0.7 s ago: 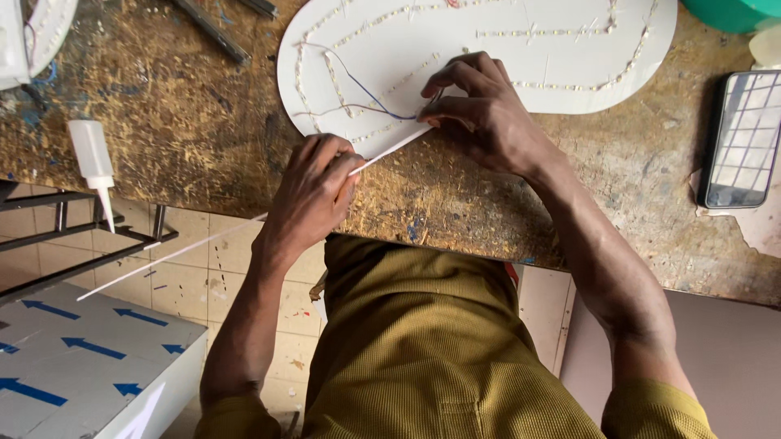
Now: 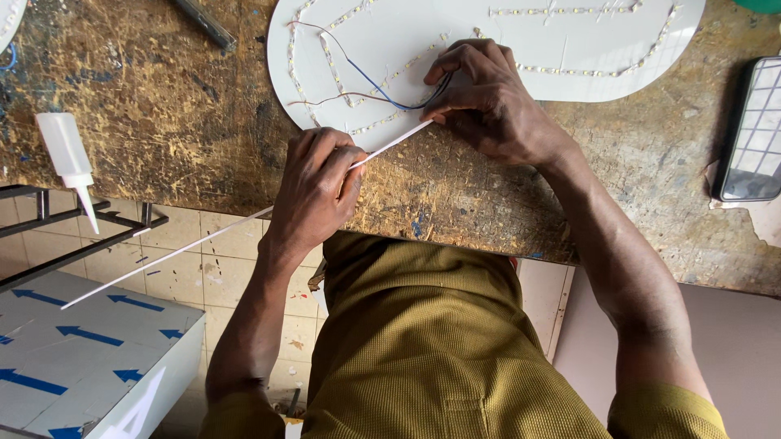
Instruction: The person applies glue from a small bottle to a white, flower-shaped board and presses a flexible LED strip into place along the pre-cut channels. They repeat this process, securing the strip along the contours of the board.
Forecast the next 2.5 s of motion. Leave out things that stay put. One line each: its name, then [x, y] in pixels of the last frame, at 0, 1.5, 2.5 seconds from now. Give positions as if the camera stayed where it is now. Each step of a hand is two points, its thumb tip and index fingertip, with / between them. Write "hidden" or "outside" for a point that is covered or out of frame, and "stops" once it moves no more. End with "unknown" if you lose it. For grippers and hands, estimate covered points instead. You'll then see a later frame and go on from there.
long thin white plastic strip: [269, 210] [296, 198] [279, 207]
left hand: [358, 164]/[360, 161] [380, 151]/[393, 141] [366, 160]/[385, 145]
right hand: [433, 117]/[421, 118] [442, 89]/[426, 94] [408, 126]/[393, 137]

